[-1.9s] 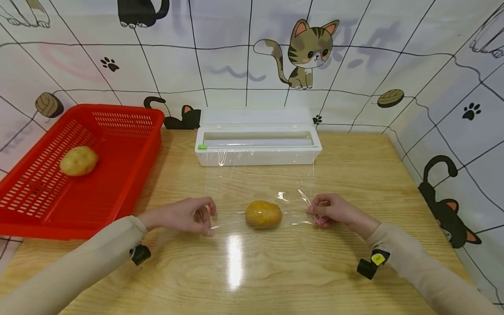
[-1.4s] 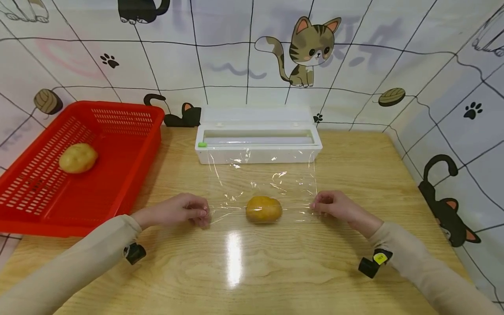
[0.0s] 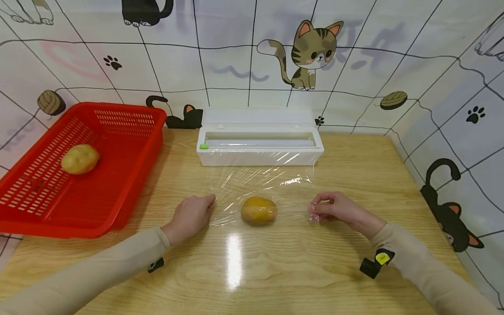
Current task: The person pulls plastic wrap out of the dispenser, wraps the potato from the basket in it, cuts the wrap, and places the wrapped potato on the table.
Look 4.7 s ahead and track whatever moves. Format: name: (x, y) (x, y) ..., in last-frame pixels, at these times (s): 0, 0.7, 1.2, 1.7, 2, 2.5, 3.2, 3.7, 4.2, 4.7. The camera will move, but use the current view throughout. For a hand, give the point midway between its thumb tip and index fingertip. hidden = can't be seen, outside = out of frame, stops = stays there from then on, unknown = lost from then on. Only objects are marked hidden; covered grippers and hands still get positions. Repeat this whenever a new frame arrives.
left hand: (211, 209) (209, 212) (210, 212) (247, 214) (243, 216) (242, 220) (256, 228) (260, 218) (259, 209) (251, 201)
right hand: (314, 210) (315, 214) (321, 198) (259, 207) (259, 214) (262, 216) (263, 216) (267, 203) (272, 209) (271, 205)

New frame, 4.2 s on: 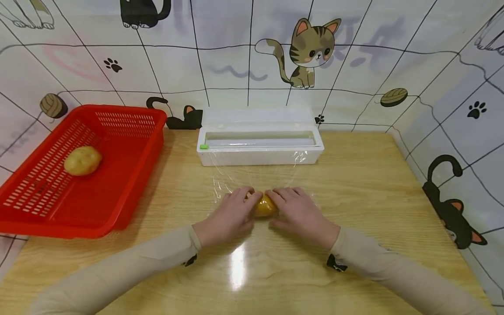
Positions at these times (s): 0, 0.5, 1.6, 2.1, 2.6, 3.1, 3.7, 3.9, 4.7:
yellow-brown potato: (264, 206) (261, 203) (266, 199) (263, 196) (260, 191) (259, 188) (258, 186) (258, 186) (262, 180)
left hand: (259, 208) (251, 200) (263, 200) (261, 198) (259, 192) (256, 186) (250, 184) (244, 180) (262, 181)
right hand: (272, 208) (271, 204) (272, 196) (270, 199) (267, 190) (268, 185) (269, 181) (269, 179) (267, 177)

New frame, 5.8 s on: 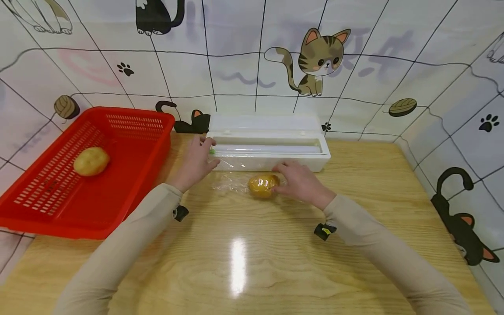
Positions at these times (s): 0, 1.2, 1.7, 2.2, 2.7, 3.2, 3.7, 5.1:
right hand: (274, 182) (257, 170) (236, 164) (219, 153) (216, 154) (223, 152) (229, 152) (296, 157)

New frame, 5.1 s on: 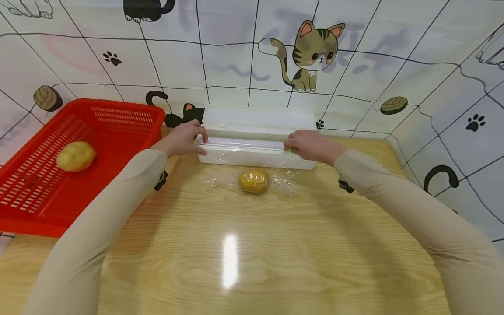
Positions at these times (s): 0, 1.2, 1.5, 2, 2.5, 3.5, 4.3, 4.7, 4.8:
left hand: (209, 150) (209, 149) (209, 149) (212, 155) (224, 158) (221, 157) (241, 158) (242, 150) (243, 150)
right hand: (290, 152) (322, 153) (322, 153) (323, 154) (322, 153) (283, 159) (280, 156) (280, 150) (280, 150)

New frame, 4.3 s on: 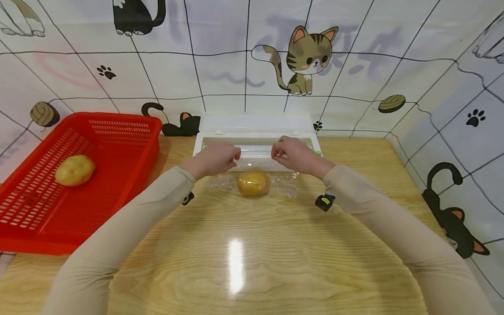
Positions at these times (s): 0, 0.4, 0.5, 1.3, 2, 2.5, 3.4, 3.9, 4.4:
left hand: (239, 163) (240, 156) (240, 155) (243, 150) (251, 164) (246, 170) (243, 174) (239, 174) (231, 177)
right hand: (278, 159) (278, 153) (278, 153) (276, 149) (273, 163) (269, 176) (268, 174) (267, 176) (268, 181)

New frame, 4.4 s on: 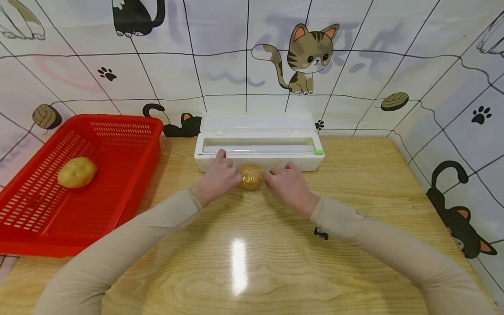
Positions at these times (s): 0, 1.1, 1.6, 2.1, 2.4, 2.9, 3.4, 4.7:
clear plastic wrap sheet: (251, 176) (250, 176) (251, 176) (251, 177) (258, 178) (261, 180) (260, 178) (267, 186)
left hand: (233, 177) (236, 182) (237, 179) (239, 173) (252, 177) (253, 178) stops
right hand: (269, 181) (268, 184) (274, 183) (268, 181) (274, 184) (284, 184) (275, 179) (276, 185)

